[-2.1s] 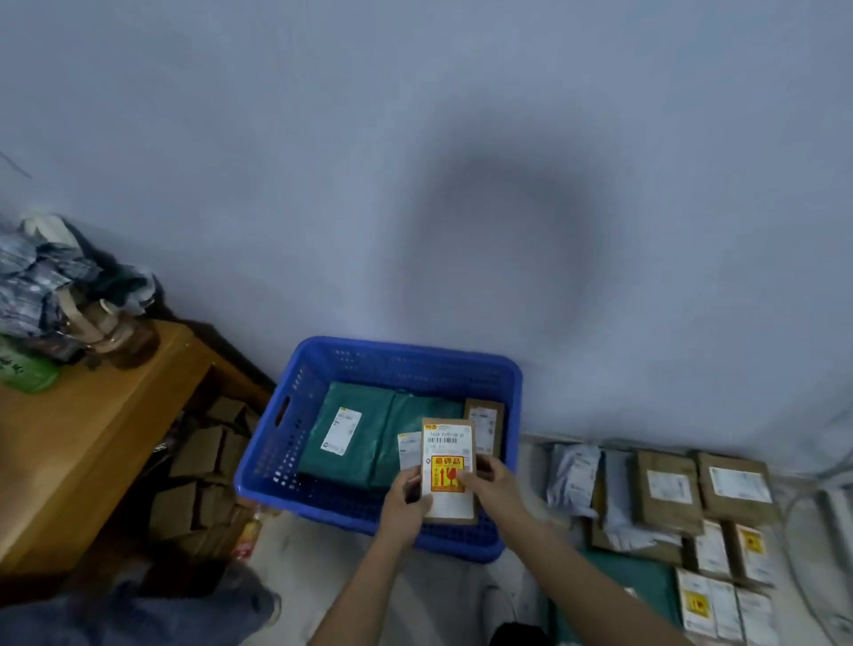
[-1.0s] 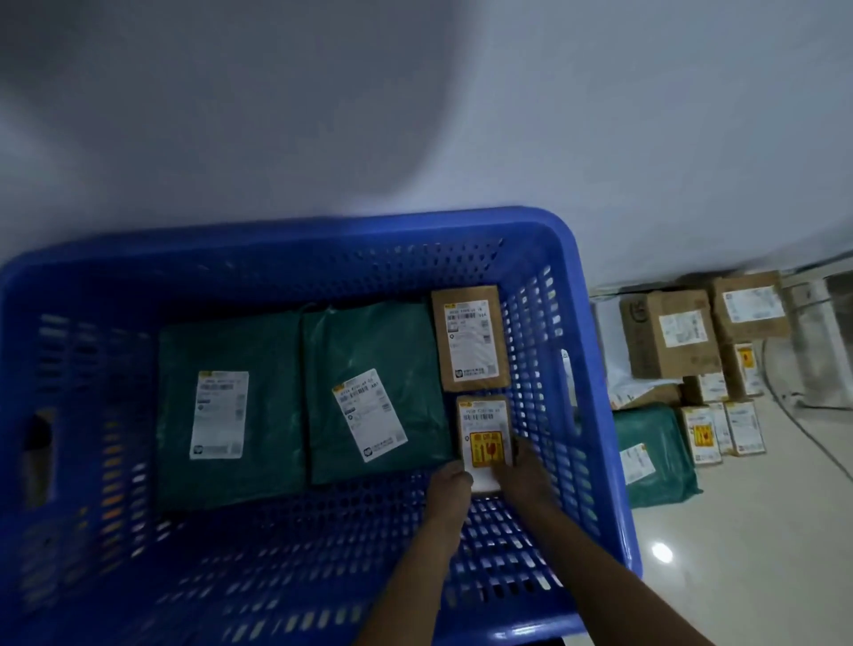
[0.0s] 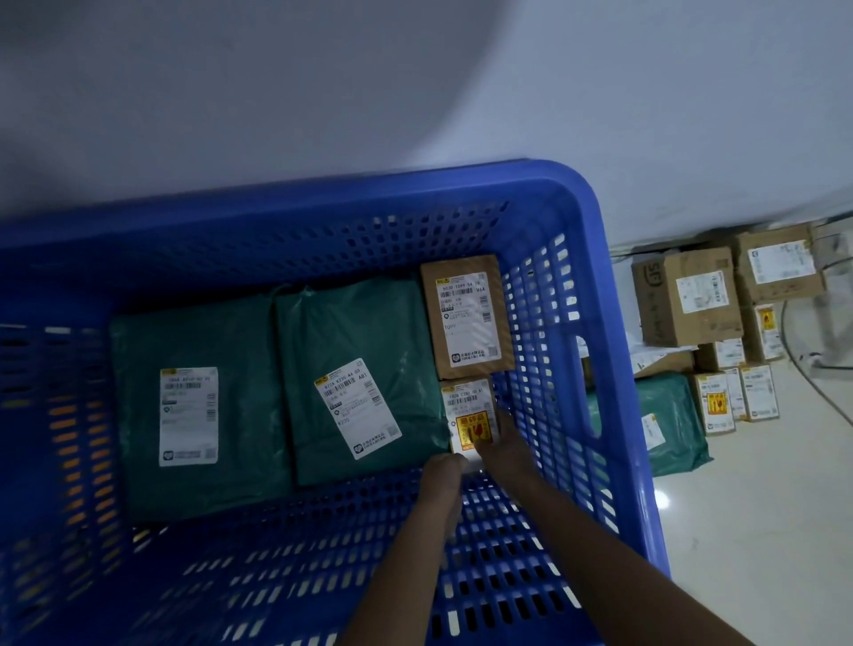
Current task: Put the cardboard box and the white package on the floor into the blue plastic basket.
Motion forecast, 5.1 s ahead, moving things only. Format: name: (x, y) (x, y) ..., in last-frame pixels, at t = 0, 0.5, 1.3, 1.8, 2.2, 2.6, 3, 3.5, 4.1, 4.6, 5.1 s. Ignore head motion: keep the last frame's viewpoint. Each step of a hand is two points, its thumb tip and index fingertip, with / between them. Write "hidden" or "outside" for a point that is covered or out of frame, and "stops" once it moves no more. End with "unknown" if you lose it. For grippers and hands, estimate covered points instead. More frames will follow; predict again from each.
small box with yellow fragile sticker: (471, 422) (471, 419) (488, 461) stops
small box with yellow fragile sticker: (716, 402) (716, 402) (716, 402) (716, 402) (716, 402) (716, 402) (716, 402) (716, 402) (716, 402) (759, 418) outside
left hand: (468, 470)/(476, 463) (477, 469)/(469, 467) (673, 379)/(631, 306) unknown
right hand: (481, 447)/(482, 411) (472, 453)/(494, 407) (760, 516)/(785, 374) unknown

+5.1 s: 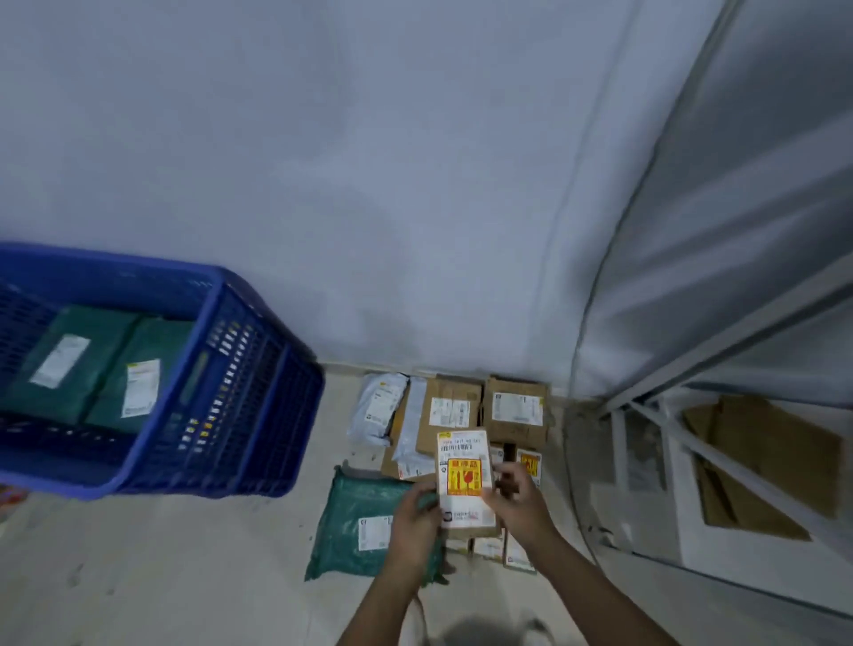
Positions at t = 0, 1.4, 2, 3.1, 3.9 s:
small box with yellow fragile sticker: (464, 480) outside outside (185, 416) (167, 414)
left hand: (444, 514)/(445, 494) outside outside (135, 431)/(158, 422) (104, 420)/(127, 410)
right hand: (483, 495)/(490, 475) outside outside (178, 430)/(196, 425) (151, 418)/(180, 408)

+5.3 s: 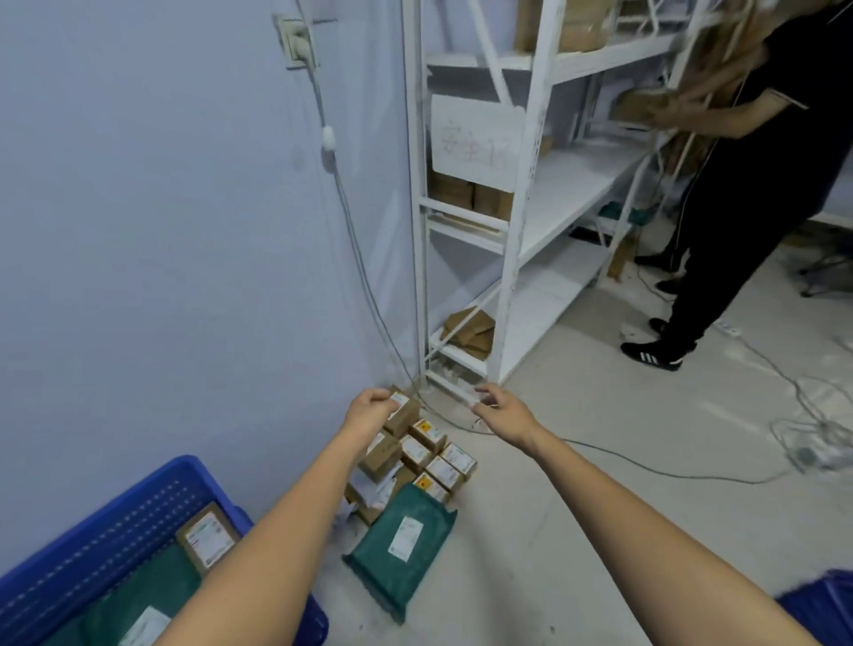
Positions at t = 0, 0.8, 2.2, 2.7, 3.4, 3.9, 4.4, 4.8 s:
green plastic mailer with white label: (403, 543) (403, 543) (401, 530) (422, 548) (346, 433) (331, 352) (149, 387) outside
left hand: (398, 404)/(392, 397) (385, 361)/(382, 364) (383, 549)/(378, 557) (400, 603)/(402, 599) (359, 487)/(358, 479) (325, 376)/(286, 382) (123, 423)/(67, 458) outside
right hand: (469, 404)/(471, 392) (436, 361)/(435, 360) (424, 497)/(424, 483) (431, 497)/(431, 498) (364, 431)/(362, 435) (287, 290)/(287, 298) (82, 262)/(76, 216) outside

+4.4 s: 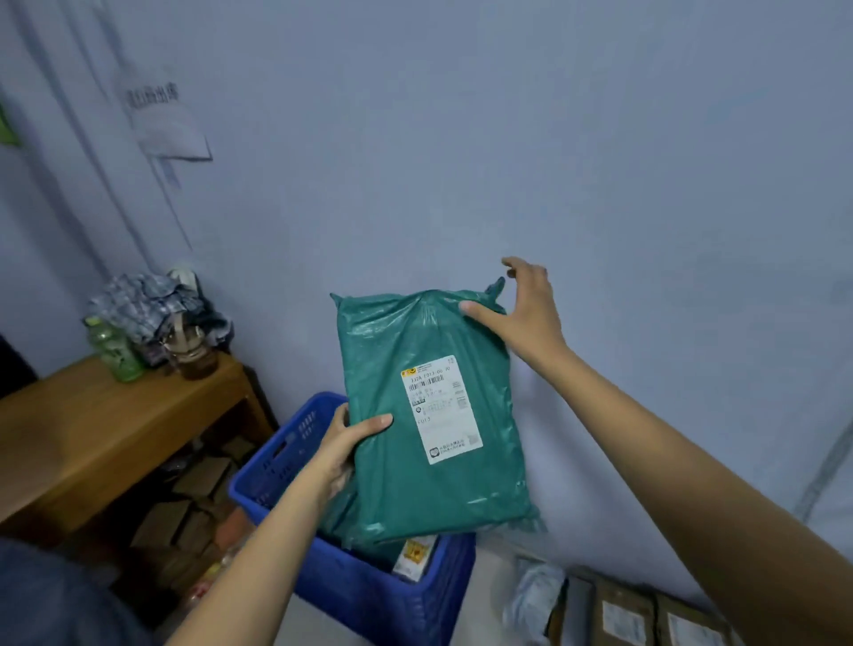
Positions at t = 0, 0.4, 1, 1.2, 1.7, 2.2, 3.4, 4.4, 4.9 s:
green plastic mailer with white label: (433, 413) (330, 398) (326, 395) (329, 415) (318, 472) (329, 471) (326, 471) hidden hidden
left hand: (393, 425)/(377, 407) (280, 394)/(286, 397) (289, 375)/(283, 385) (298, 387)/(294, 403) (293, 446)/(294, 454) (300, 458)/(293, 452) (297, 463)/(303, 456) (452, 420)/(464, 406) (588, 529)/(598, 508)
right hand: (461, 304)/(499, 265) (352, 388)/(366, 369) (339, 374)/(352, 379) (342, 389)/(359, 399) (327, 449)/(344, 459) (334, 458)/(345, 460) (336, 457)/(361, 471) (451, 448)/(502, 445) outside

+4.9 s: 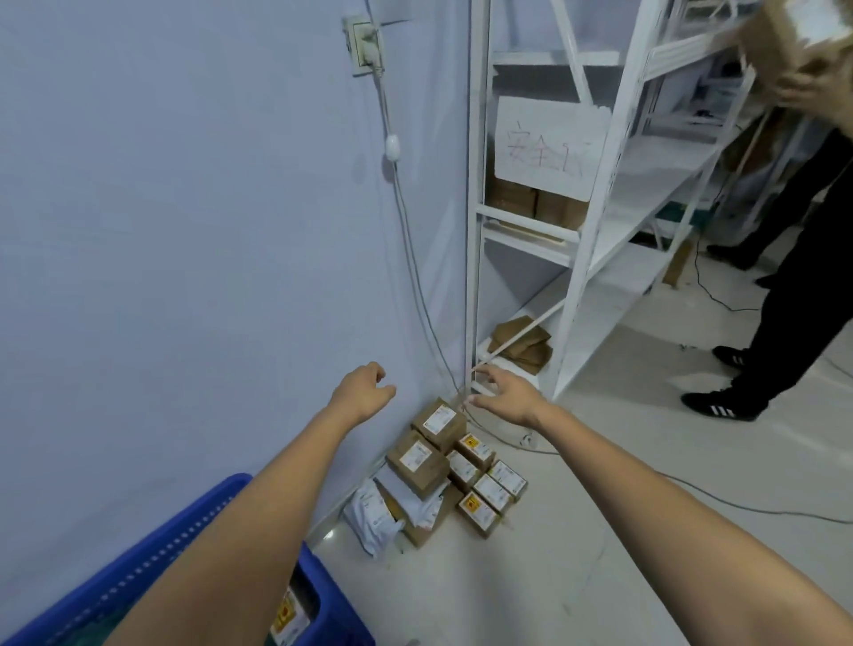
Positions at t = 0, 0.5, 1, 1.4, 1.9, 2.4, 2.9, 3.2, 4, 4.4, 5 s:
brown cardboard box with label and handwriting: (440, 422) (440, 422) (440, 422) (440, 422) (440, 422) (440, 423) (448, 410) (448, 402) (419, 390) (355, 444) (186, 535)
left hand: (392, 386)/(382, 374) (435, 349)/(430, 352) (435, 336)/(432, 339) (449, 368)/(450, 369) (445, 428)/(444, 424) (442, 443)/(441, 445) (445, 423)/(443, 419) (446, 417)/(442, 416) (435, 402)/(438, 405) (384, 478)/(393, 473) (169, 576)/(159, 591)
right hand: (465, 400)/(478, 370) (484, 346)/(489, 332) (473, 329)/(472, 327) (478, 345)/(476, 348) (463, 401)/(460, 400) (452, 418)/(449, 417) (461, 406)/(463, 404) (463, 394)/(465, 389) (427, 352)/(422, 348) (357, 382)/(358, 385) (171, 454)/(168, 466)

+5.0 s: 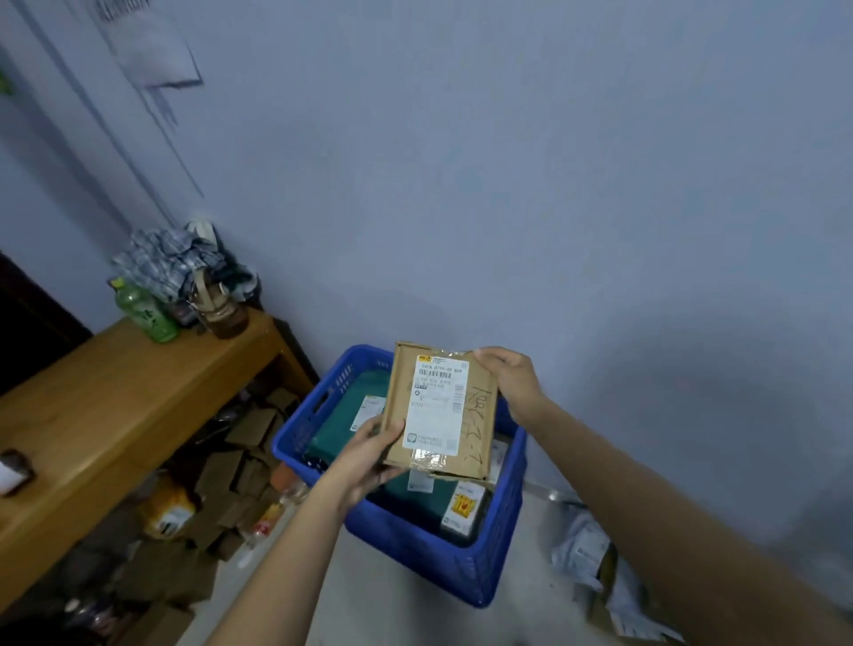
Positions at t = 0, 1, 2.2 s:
brown cardboard box with label and handwriting: (441, 409) (424, 390) (423, 403)
left hand: (405, 425)/(402, 422) (399, 386)/(399, 394) (405, 395)/(397, 405)
right hand: (476, 355)/(468, 359) (424, 374)/(443, 389) (433, 392)/(455, 403)

